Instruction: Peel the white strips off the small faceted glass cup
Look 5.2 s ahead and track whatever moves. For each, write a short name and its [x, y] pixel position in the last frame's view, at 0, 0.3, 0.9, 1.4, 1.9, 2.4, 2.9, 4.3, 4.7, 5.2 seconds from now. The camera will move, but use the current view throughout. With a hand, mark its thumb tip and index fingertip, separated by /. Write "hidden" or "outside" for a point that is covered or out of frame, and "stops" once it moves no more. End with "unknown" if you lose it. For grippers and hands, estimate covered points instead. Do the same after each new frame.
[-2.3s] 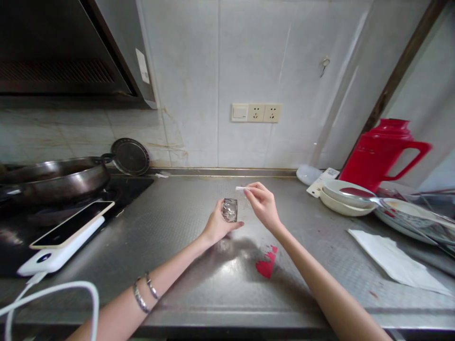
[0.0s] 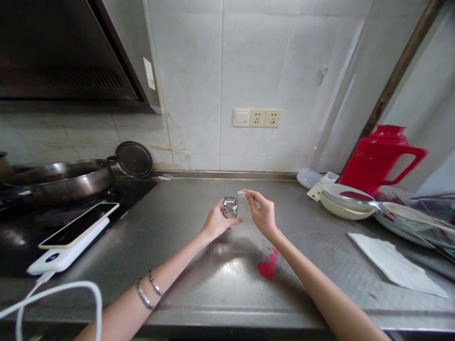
small white strip: [242, 192] [234, 197] hidden hidden [241, 201] [233, 199] [230, 203] [240, 193] [233, 199] [238, 199]
left hand: [244, 219]/[233, 204] [243, 218]/[234, 201] [242, 226]/[229, 194] [240, 227]/[230, 195] [244, 225]/[231, 198] [242, 229]/[234, 204] [242, 226]/[234, 203] [241, 217]/[231, 202] [241, 215]/[233, 207] [245, 224]/[235, 209]
right hand: [248, 196]/[241, 193] [238, 203]/[232, 195] [238, 204]/[236, 192] [237, 202]/[231, 198] [240, 203]/[238, 208] [238, 202]/[231, 200] [239, 208]/[228, 205] [247, 199]/[238, 195] [240, 205]/[231, 201] [244, 203]/[235, 199]

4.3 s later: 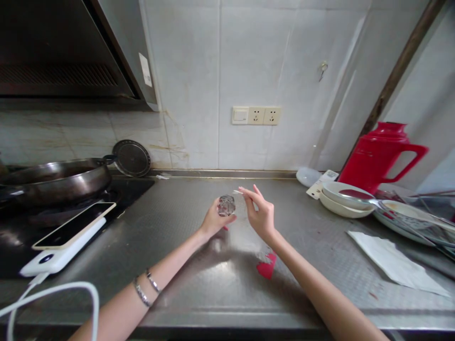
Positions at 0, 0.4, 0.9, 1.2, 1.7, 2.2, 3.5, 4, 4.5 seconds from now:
small white strip: [238, 192] [231, 198] [235, 198] [228, 202] [230, 203] [226, 202] [241, 191] [233, 204] [235, 201]
left hand: [239, 217]/[228, 201] [238, 215]/[231, 206] [243, 224]/[233, 208] [240, 222]/[232, 205] [238, 216]/[229, 207] [238, 216]/[230, 207] [237, 210]/[227, 204] [234, 205]/[234, 209] [229, 202]/[236, 213]
right hand: [245, 198]/[236, 194] [238, 204]/[229, 200] [242, 202]/[233, 198] [238, 209]/[225, 206] [238, 205]/[228, 204] [234, 209]/[225, 205] [247, 194]/[243, 195] [232, 214]/[229, 196] [229, 215]/[231, 192]

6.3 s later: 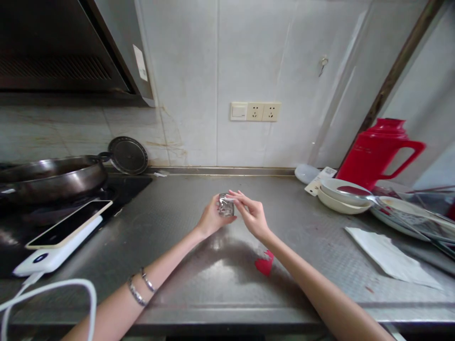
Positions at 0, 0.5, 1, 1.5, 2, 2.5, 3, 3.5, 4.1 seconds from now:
small faceted glass cup: [226, 205] [232, 214] [232, 211] [231, 211] [229, 208] [225, 203] [228, 207] [226, 210] [229, 208]
small white strip: [228, 196] [231, 198] [236, 196] [227, 200] [230, 198] [228, 200] [231, 197] [222, 207] [240, 191]
left hand: [237, 218]/[228, 197] [240, 230]/[233, 201] [242, 227]/[234, 201] [242, 224]/[234, 202] [240, 218]/[233, 207] [237, 211]/[230, 203] [238, 217]/[230, 203] stops
right hand: [236, 201]/[228, 196] [234, 200]/[227, 199] [240, 196]/[233, 196] [234, 203]/[224, 200] [238, 201]/[228, 197] [236, 206]/[226, 201] [239, 201]/[229, 197] [233, 213]/[220, 212] [243, 192]/[238, 193]

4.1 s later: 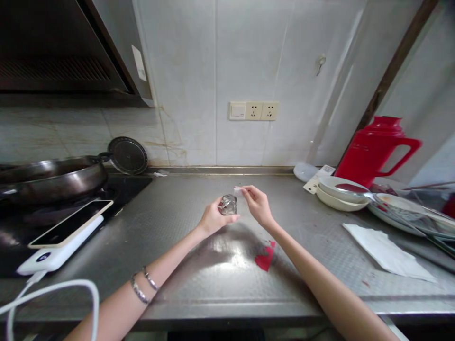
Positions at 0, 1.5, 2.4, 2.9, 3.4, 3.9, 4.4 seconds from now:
small faceted glass cup: [228, 206] [228, 207] [228, 210] [228, 206] [218, 197] [228, 209] [228, 208]
small white strip: [239, 189] [237, 192] [222, 203] [229, 194] [232, 194] [223, 200] [226, 202]
left hand: [238, 216]/[232, 204] [236, 224]/[226, 192] [238, 224]/[230, 195] [239, 221]/[228, 196] [231, 207]/[220, 194] [236, 220]/[231, 201] [241, 222]/[234, 205]
right hand: [242, 190]/[237, 191] [239, 191]/[236, 197] [231, 209]/[220, 207] [237, 198]/[229, 196] [239, 198]/[231, 195] [231, 206]/[220, 203] [234, 201]/[226, 202]

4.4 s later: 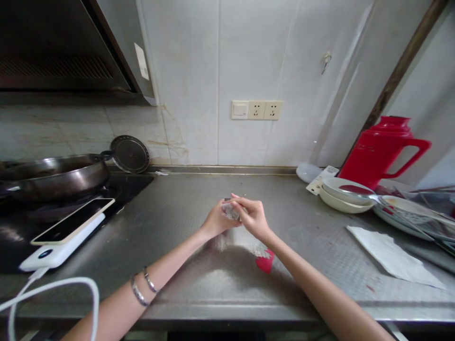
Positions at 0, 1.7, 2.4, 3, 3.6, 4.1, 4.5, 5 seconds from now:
small faceted glass cup: [230, 208] hidden [228, 203] [226, 201] [225, 197] [225, 199] [225, 206] [235, 216]
small white strip: [227, 202] [224, 203] [231, 193] [235, 189] [228, 187] [218, 200] [222, 214] [239, 223]
right hand: [236, 202]/[227, 203] [234, 208]/[222, 206] [240, 197]/[231, 193] [241, 185]/[237, 189] [231, 189]/[225, 194] [225, 211]/[215, 203] [237, 224]/[222, 220] [256, 236]/[242, 231]

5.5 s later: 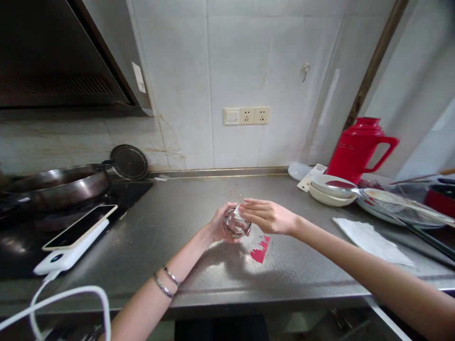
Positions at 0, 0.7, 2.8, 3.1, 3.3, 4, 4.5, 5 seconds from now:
small faceted glass cup: [237, 222] hidden [230, 214] [226, 211] [224, 210] [227, 209] stops
small white strip: [237, 211] [224, 209] [232, 210] [226, 210] [222, 210] [227, 220] [242, 208] [237, 202]
right hand: [251, 219]/[238, 218] [232, 218]/[223, 217] [241, 220]/[229, 215] [236, 219]/[224, 215] [235, 220]/[221, 215] [239, 223]/[228, 221] [242, 205]/[242, 211] [240, 202]/[234, 202]

